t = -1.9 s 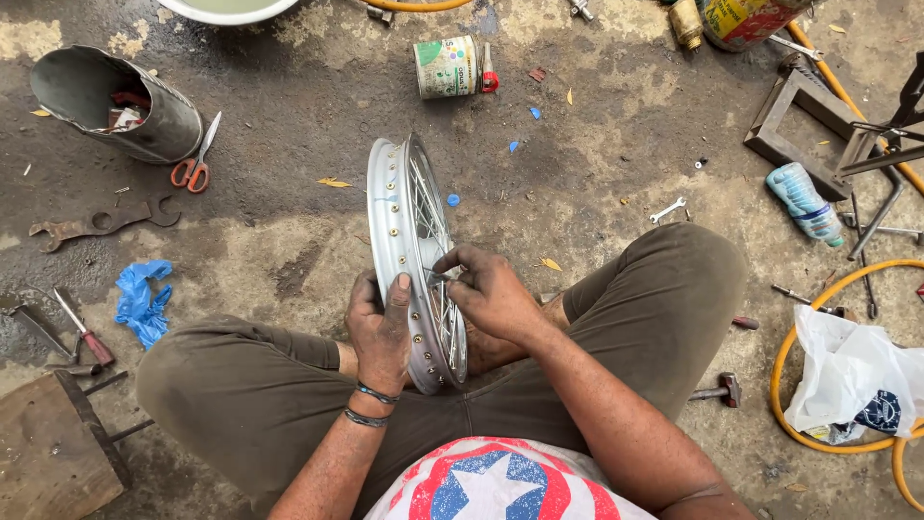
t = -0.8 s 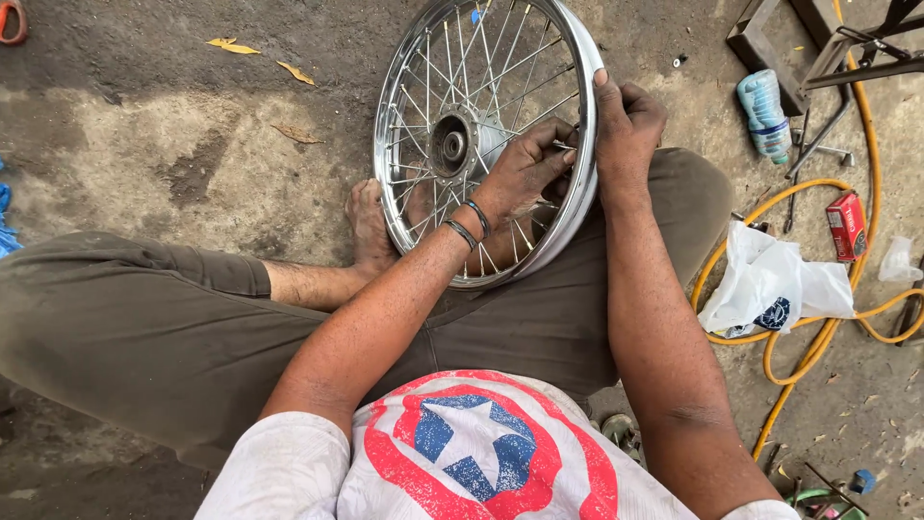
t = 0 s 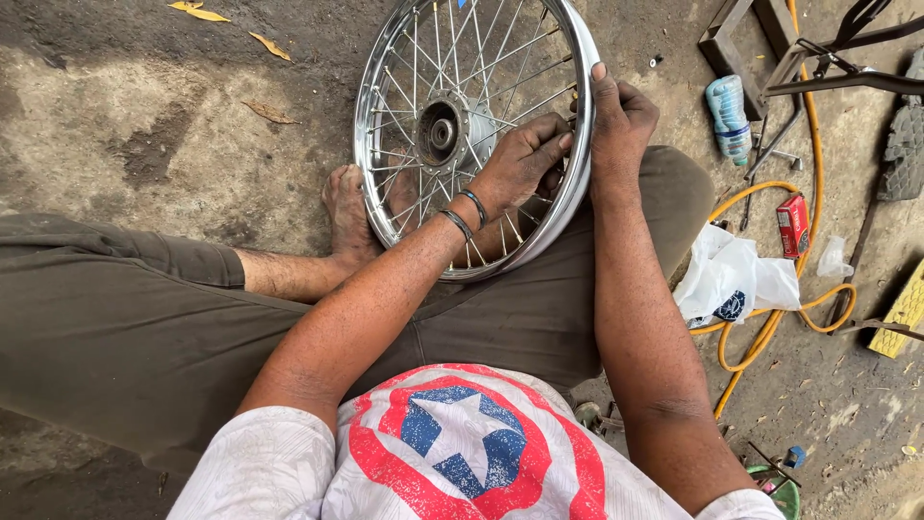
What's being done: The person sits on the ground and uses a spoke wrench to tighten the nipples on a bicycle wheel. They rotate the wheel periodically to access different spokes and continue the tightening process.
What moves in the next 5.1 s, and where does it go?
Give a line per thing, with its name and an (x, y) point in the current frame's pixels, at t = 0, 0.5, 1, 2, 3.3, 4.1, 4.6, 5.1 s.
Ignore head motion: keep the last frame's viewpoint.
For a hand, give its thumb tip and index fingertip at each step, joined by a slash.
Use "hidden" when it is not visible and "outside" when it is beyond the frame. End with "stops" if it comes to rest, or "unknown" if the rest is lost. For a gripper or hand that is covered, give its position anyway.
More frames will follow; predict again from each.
left hand: (572, 137)/(569, 150) (570, 133)/(569, 151) (571, 168)/(577, 140) (569, 163)/(578, 134) (557, 191)/(553, 186) (553, 193)/(556, 184) (553, 187)/(550, 185) (528, 217)/(520, 208)
right hand: (601, 70)/(586, 96) (599, 73)/(585, 99) (602, 71)/(588, 94) (602, 68)/(589, 92) (612, 62)/(591, 74) (607, 64)/(585, 75) (602, 63)/(581, 75) (603, 46)/(587, 62)

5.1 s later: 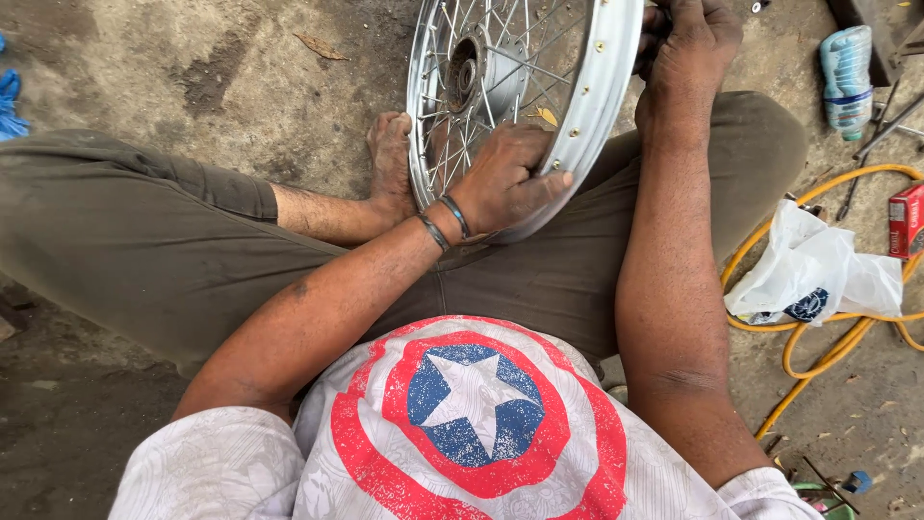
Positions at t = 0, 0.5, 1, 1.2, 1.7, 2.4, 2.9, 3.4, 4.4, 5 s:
silver spoked wheel: (513, 79) (411, 105) (422, 103) (428, 102) (428, 104) (404, 77) (400, 68) stops
small metal spoke wrench: hidden (464, 80) (371, 104) (370, 115) (375, 118) (448, 80) (447, 106) (443, 105) (449, 91) (428, 34)
left hand: (564, 177)/(560, 168) (338, 42)/(372, 31) (311, 54)/(325, 40) (323, 65)/(332, 42) (321, 53)/(332, 48) (370, 106)/(400, 89) (361, 112)/(401, 84) (359, 113)/(400, 86) (358, 111)/(404, 81) (366, 108)/(407, 78)
right hand: outside/(660, 2) (458, 110)/(458, 101) (367, 121)/(367, 102) (361, 121)/(366, 94) (357, 111)/(370, 109) (425, 63)/(432, 56) (438, 85)/(441, 83) (440, 92)/(444, 90) (433, 86)/(436, 89) (419, 47)/(422, 50)

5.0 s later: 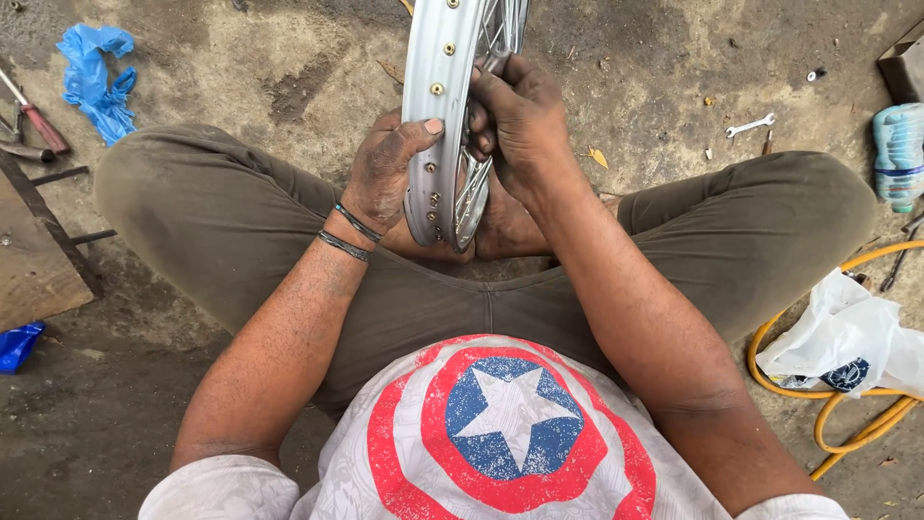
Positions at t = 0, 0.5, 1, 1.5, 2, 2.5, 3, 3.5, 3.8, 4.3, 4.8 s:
silver spoked wheel: (459, 94) (465, 85) (550, 104) (573, 106) stops
small metal spoke wrench: (489, 68) (581, 42) (676, 15) (746, 35) (752, 30) (752, 29) (759, 23) (763, 26) (763, 26) (761, 27) hidden
left hand: (431, 123)/(468, 103) (440, 131)/(436, 122) (601, 92)/(625, 112) (669, 104)/(675, 114) (675, 97)/(675, 114) (675, 100)/(676, 116) (685, 128)/(689, 105) (682, 128)/(694, 103) (683, 135)/(697, 101) (689, 125)/(696, 101) (652, 167)/(665, 137)
right hand: (481, 78)/(483, 81) (473, 167)/(477, 157) (678, 33)/(663, 40) (746, 49)/(724, 59) (751, 44)/(730, 56) (751, 46)/(730, 57) (756, 44)/(734, 55) (761, 43)/(739, 58) (761, 42)/(740, 56) (761, 43)/(739, 55) (764, 47)/(743, 61)

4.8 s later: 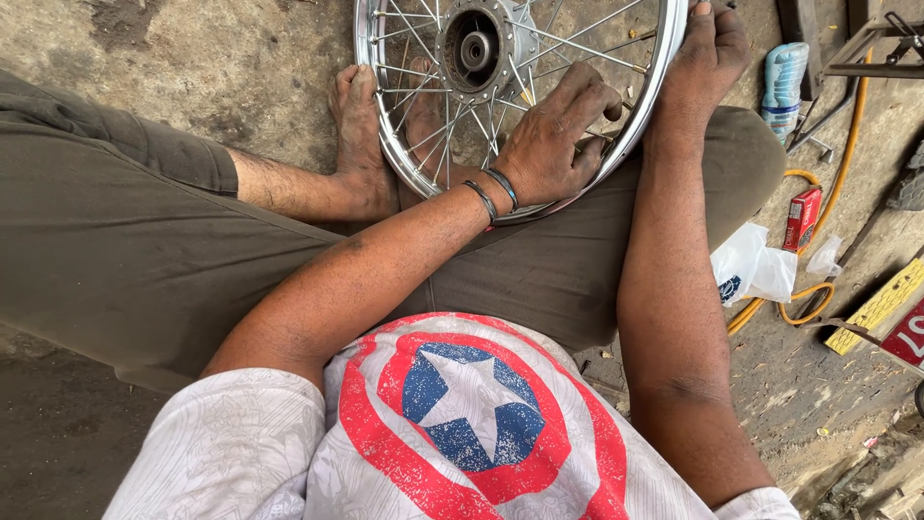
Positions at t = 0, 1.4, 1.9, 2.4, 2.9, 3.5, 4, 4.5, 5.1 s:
silver spoked wheel: (510, 55) (477, 55) (501, 48) (528, 67) (551, 85) (563, 2) (508, 22) outside outside
small metal spoke wrench: hidden hidden (711, 12) (852, 211) hidden hidden hidden (384, 282) hidden
left hand: (595, 141)/(614, 108) (606, 145)/(609, 142) (627, 172)/(608, 149) (545, 172)/(517, 169) (569, 114)/(544, 138) (568, 4)/(540, 7) (426, 201)/(434, 171) (266, 44)/(274, 36) outside
right hand: (708, 6)/(684, 20) (678, 34)/(673, 51) (705, 26)/(677, 49) (857, 205)/(807, 213) (466, 290)/(462, 277) (485, 228)/(482, 231) (445, 185)/(452, 193) (389, 274)/(388, 272) (351, 249)/(343, 240)

